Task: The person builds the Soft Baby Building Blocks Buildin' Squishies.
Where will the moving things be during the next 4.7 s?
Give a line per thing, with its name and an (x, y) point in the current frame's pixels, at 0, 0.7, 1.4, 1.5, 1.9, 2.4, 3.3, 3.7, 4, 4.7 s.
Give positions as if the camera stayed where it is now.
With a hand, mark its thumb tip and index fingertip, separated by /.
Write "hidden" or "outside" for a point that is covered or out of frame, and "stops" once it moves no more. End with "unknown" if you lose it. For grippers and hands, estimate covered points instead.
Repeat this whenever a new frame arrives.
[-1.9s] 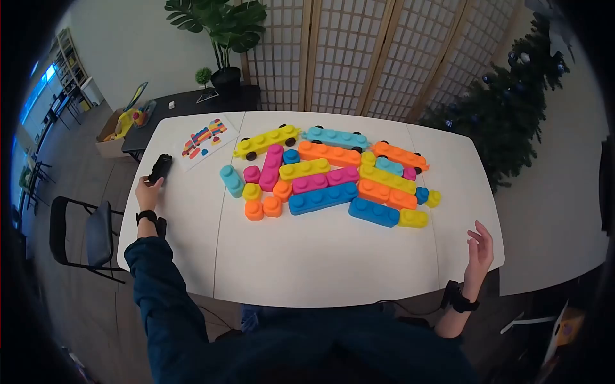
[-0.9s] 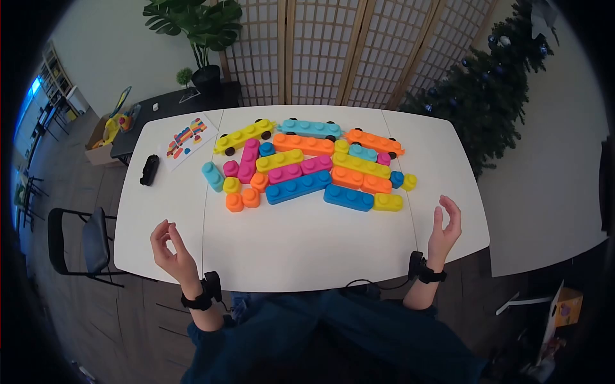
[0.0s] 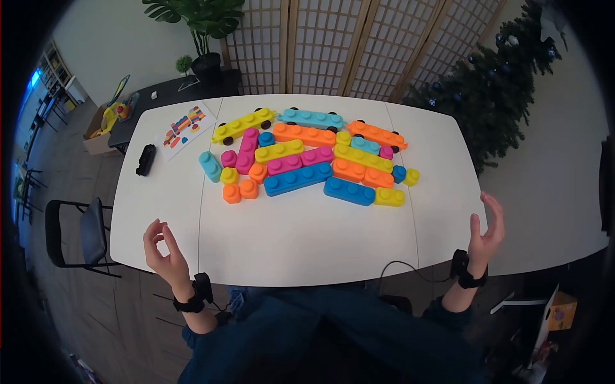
yellow wheeled base block: (243, 126) (243, 126) (245, 123) (241, 122) (275, 173) (310, 221) stops
pink single-stud block: (229, 158) (229, 158) (229, 158) (229, 158) (229, 158) (229, 158) (229, 158) (228, 158) (225, 150) (280, 216)
left hand: (162, 226)/(156, 217) (179, 194)/(165, 178) (233, 138)/(231, 123) (226, 136)/(226, 122) (250, 191)/(255, 161) (293, 232)/(299, 209) (275, 217)/(274, 196) (227, 158)/(225, 147) (226, 153)/(218, 140) (280, 222)/(280, 207)
right hand: (473, 212)/(483, 194) (449, 204)/(456, 193) (412, 208)/(414, 202) (415, 208)/(416, 202) (385, 203)/(389, 192) (338, 226)/(339, 211) (339, 220)/(339, 207) stops

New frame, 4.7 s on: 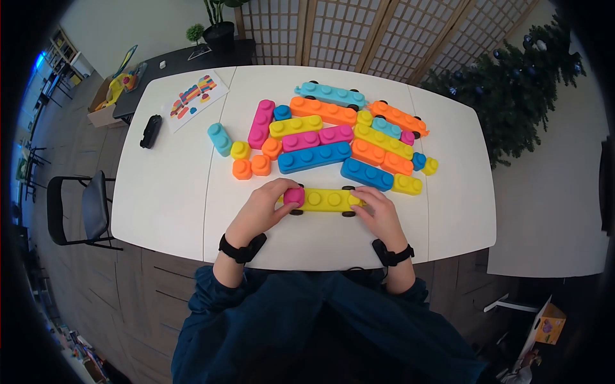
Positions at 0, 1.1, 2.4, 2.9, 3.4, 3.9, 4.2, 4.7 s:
pink three-stud block: (261, 124) (261, 124) (261, 124) (262, 122) (255, 115) (335, 190) (343, 195) (336, 198)

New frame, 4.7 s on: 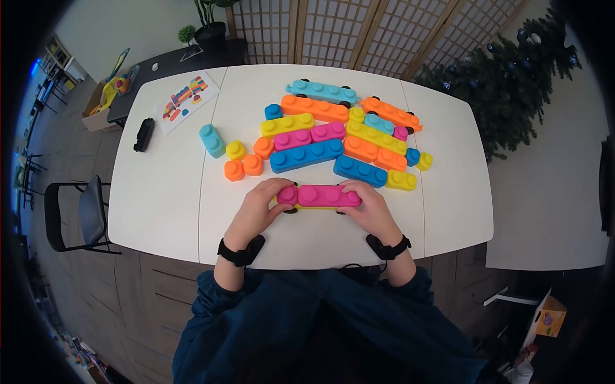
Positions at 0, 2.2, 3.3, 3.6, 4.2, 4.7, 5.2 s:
yellow single-stud block: (235, 150) (290, 176) (304, 193) stops
light blue two-stud block: (212, 140) (212, 140) (212, 140) (212, 140) (210, 140) (315, 173) (342, 189)
left hand: (289, 205)/(291, 182) (281, 177)/(282, 157) (307, 205)/(309, 178) (240, 141)/(223, 127) (212, 141)/(202, 138) (298, 180)/(305, 155) (299, 206)/(301, 175)
right hand: (340, 207)/(343, 185) (343, 200)/(342, 184) (339, 200)/(337, 185) (339, 201)/(337, 185) (338, 200)/(336, 185) (336, 191)/(338, 158) (351, 201)/(351, 174)

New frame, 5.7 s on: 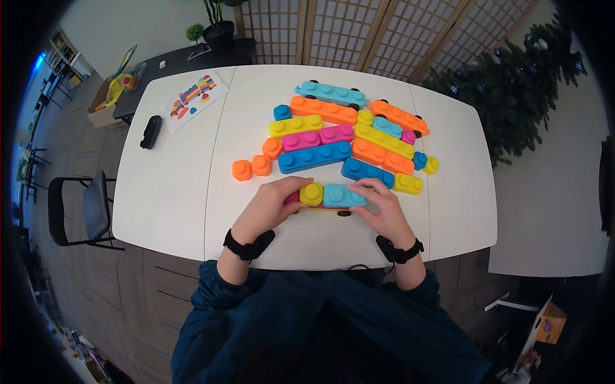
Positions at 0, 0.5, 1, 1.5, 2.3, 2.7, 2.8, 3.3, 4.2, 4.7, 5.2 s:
orange single-stud block: (261, 165) (261, 165) (261, 165) (262, 166) (334, 186) (334, 186) stops
orange single-stud block: (242, 170) (242, 170) (242, 170) (242, 170) (242, 170) (242, 170) (242, 170) (243, 170) (354, 179) (355, 186) (356, 187)
left hand: (304, 205)/(312, 177) (305, 206)/(312, 177) (291, 202)/(293, 179) (258, 169)/(261, 149) (325, 193)/(338, 175) (327, 194)/(337, 175) (326, 195)/(336, 174) (250, 175)/(245, 149) (340, 200)/(343, 159) (323, 198)/(331, 172) (315, 197)/(319, 162)
right hand: (353, 208)/(350, 184) (351, 207)/(350, 180) (351, 205)/(351, 176) (348, 202)/(351, 171) (344, 203)/(349, 170) (343, 203)/(348, 170) (343, 203)/(348, 170) (343, 203)/(349, 170) (351, 195)/(356, 159) (352, 200)/(354, 173) (349, 200)/(356, 171)

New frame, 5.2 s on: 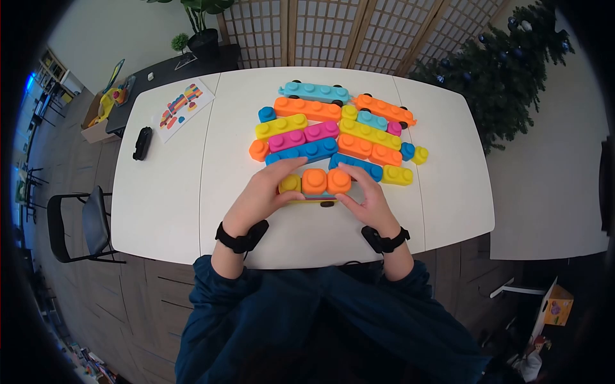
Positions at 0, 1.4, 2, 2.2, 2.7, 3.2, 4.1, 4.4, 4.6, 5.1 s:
yellow wheeled base block: (307, 202) (227, 138) stops
yellow single-stud block: (290, 183) (201, 133) (211, 132) stops
light blue two-stud block: (325, 196) (227, 116) (235, 117) stops
orange single-stud block: (314, 181) (211, 111) (221, 110) stops
orange single-stud block: (339, 180) (226, 96) (236, 98) stops
light blue wheeled base block: (315, 91) (315, 91) (315, 91) (315, 91) (309, 90) (315, 78) (315, 191) stops
left hand: (301, 194)/(303, 159) (215, 148)/(204, 130) (221, 146)/(206, 126) (220, 150)/(206, 133) (253, 189)/(251, 178) (248, 188)/(245, 176) (291, 206)/(290, 179) stops
right hand: (336, 194)/(340, 165) (333, 193)/(334, 169) (348, 181)/(348, 158) (357, 143)/(359, 121) (328, 98)/(323, 83) (332, 93)/(331, 72) (332, 201)/(328, 179) (338, 197)/(337, 178) (349, 193)/(349, 179) (350, 188)/(350, 178)

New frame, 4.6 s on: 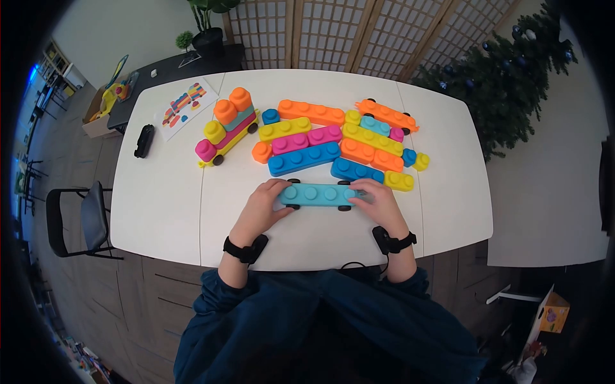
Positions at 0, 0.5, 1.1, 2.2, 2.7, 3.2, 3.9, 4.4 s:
orange four-stud block: (311, 112) (311, 112) (312, 113) (322, 189) (318, 192) stops
left hand: (291, 209)/(291, 182) (290, 208)/(290, 183) (288, 201)/(288, 185) (294, 199)/(289, 174) (290, 198)/(286, 180) (287, 197)/(286, 179) (273, 118)/(268, 109) (271, 114)/(270, 102)
right hand: (350, 198)/(351, 184) (351, 193)/(352, 183) (334, 114)/(338, 105) (353, 191)/(357, 177) (348, 196)/(352, 183) stops

